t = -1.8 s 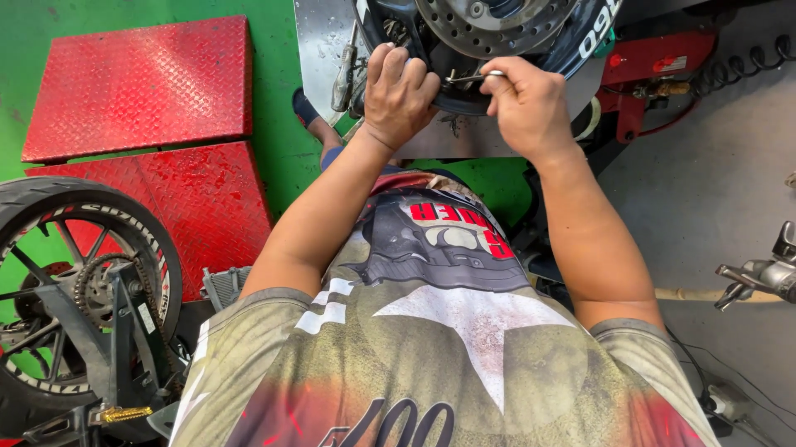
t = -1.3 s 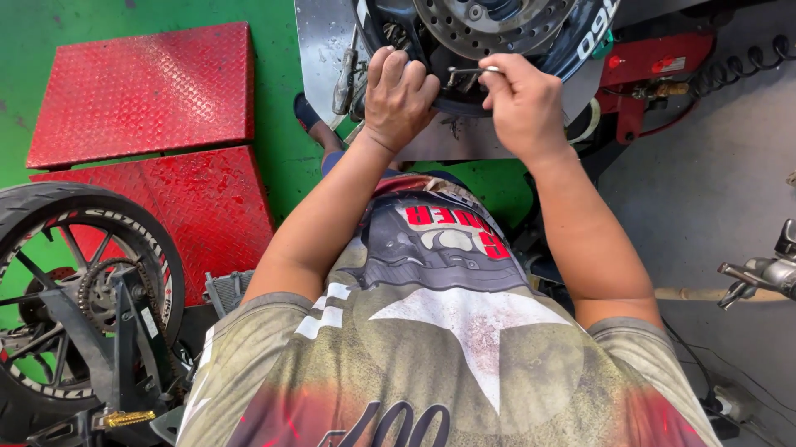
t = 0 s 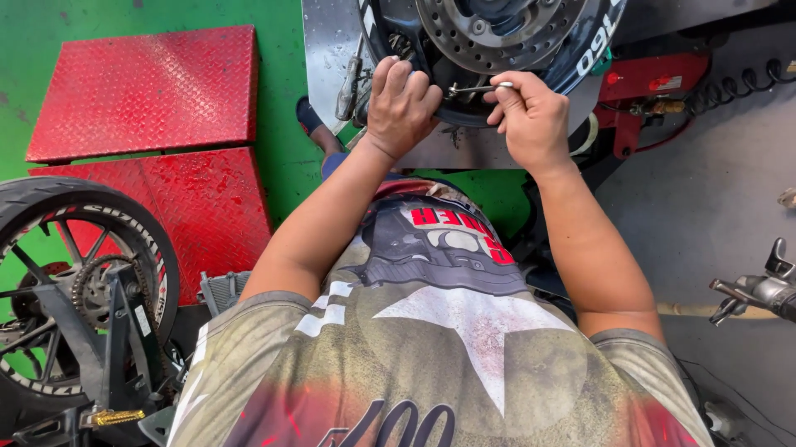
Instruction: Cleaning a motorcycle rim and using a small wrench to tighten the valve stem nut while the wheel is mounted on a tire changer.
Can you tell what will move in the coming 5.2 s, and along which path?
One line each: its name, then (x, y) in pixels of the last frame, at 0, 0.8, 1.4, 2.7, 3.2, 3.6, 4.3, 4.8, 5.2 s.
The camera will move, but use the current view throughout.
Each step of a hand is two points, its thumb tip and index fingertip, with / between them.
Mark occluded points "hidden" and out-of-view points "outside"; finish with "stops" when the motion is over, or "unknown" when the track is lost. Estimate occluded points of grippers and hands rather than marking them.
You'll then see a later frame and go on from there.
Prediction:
small silver wrench: (481, 88) (428, 63) (481, 93) (482, 92) (452, 75) (484, 92) (481, 88) (465, 80) (491, 82)
left hand: (446, 92)/(427, 98) (421, 89)/(424, 95) (442, 90)/(426, 98) (439, 88)/(424, 96) (419, 85)/(422, 97) (436, 88)/(425, 98) (441, 86)/(425, 96) (430, 86)/(424, 96) (430, 85)/(425, 97)
right hand: (501, 87)/(492, 79) (434, 73)/(435, 74) (505, 95)/(492, 89) (504, 93)/(492, 90) (451, 80)/(451, 72) (505, 96)/(496, 88) (502, 88)/(488, 85) (467, 84)/(465, 73) (515, 85)/(506, 75)

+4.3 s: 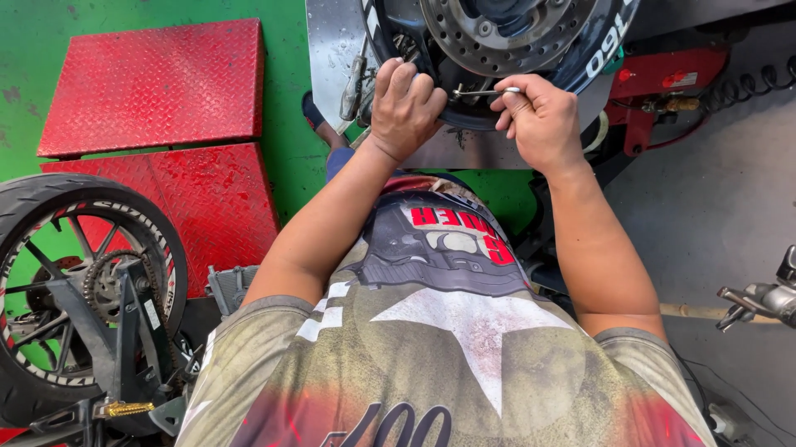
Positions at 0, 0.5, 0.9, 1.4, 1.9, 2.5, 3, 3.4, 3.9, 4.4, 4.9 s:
small silver wrench: (488, 92) (471, 84) (498, 86) (488, 96) (434, 81) (488, 98) (485, 92) (462, 84) (490, 95) (436, 83) (487, 92)
left hand: (447, 91)/(431, 100) (435, 90)/(429, 100) (436, 89)/(430, 101) (429, 92)/(429, 103) (427, 91)/(433, 94) (448, 96)/(430, 103) (445, 94)/(430, 102) (429, 91)/(429, 101) (429, 94)/(430, 103) (436, 96)/(435, 97) (438, 92)/(430, 102)
right hand: (510, 92)/(495, 89) (473, 88)/(471, 77) (523, 89)/(514, 79) (514, 97)/(499, 92) (443, 87)/(441, 82) (512, 99)/(500, 92) (504, 94)/(490, 90) (465, 88)/(463, 83) (512, 97)/(497, 92) (445, 90)/(446, 87) (512, 92)/(499, 85)

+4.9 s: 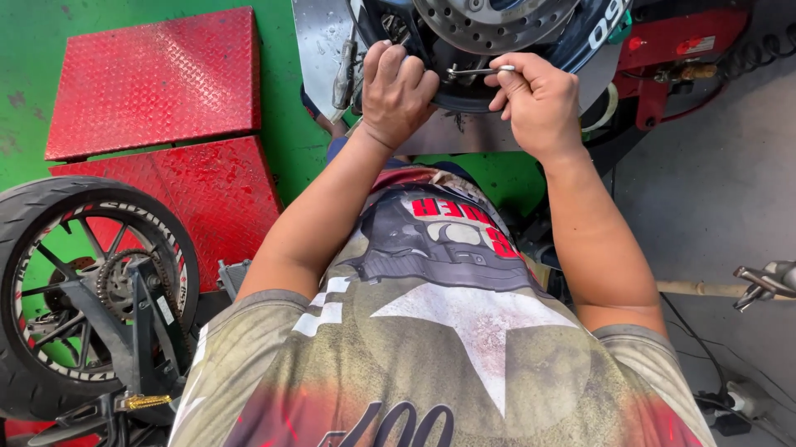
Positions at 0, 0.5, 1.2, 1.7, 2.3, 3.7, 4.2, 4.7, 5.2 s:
small silver wrench: (481, 71) (477, 73) (487, 69) (477, 76) (429, 58) (477, 59) (484, 71) (462, 67) (482, 66)
left hand: (429, 74)/(421, 85) (437, 77)/(422, 86) (437, 78)/(421, 88) (434, 77)/(422, 87) (417, 73)/(421, 72) (431, 73)/(418, 86) (418, 71)/(418, 85) (413, 67)/(419, 83) (411, 65)/(417, 81)
right hand: (508, 69)/(494, 62) (494, 72)/(481, 66) (514, 73)/(502, 64) (500, 74)/(484, 71) (433, 60)/(447, 74) (498, 65)/(487, 52) (511, 69)/(497, 65) (473, 72)/(466, 64) (481, 67)/(475, 51)

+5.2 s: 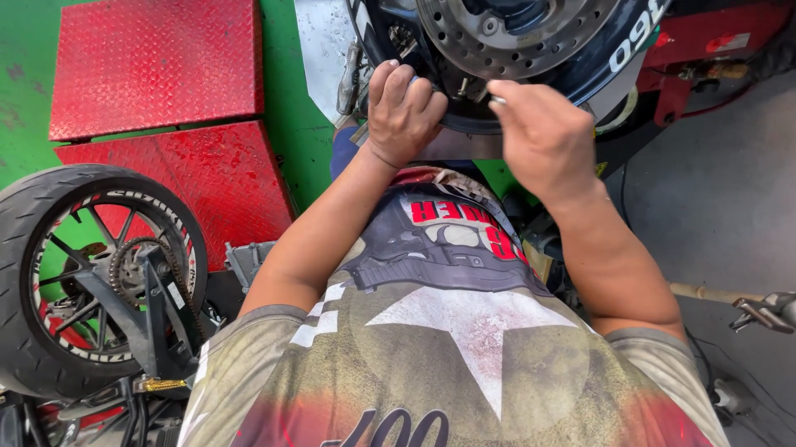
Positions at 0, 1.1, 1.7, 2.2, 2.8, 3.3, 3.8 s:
small silver wrench: (496, 99) (495, 86) (490, 88) (497, 96) (500, 96) (458, 94) (532, 123)
left hand: (423, 94)/(428, 106) (416, 83)/(431, 101) (427, 93)/(432, 108) (430, 95)/(430, 110) (424, 94)/(431, 107) (432, 101)/(434, 109) (441, 100)/(431, 108)
right hand: (495, 99)/(490, 85) (528, 88)/(510, 85) (498, 100)/(501, 89) (527, 97)/(511, 95) (532, 100)/(517, 97) (468, 93)/(463, 81) (548, 134)/(545, 124)

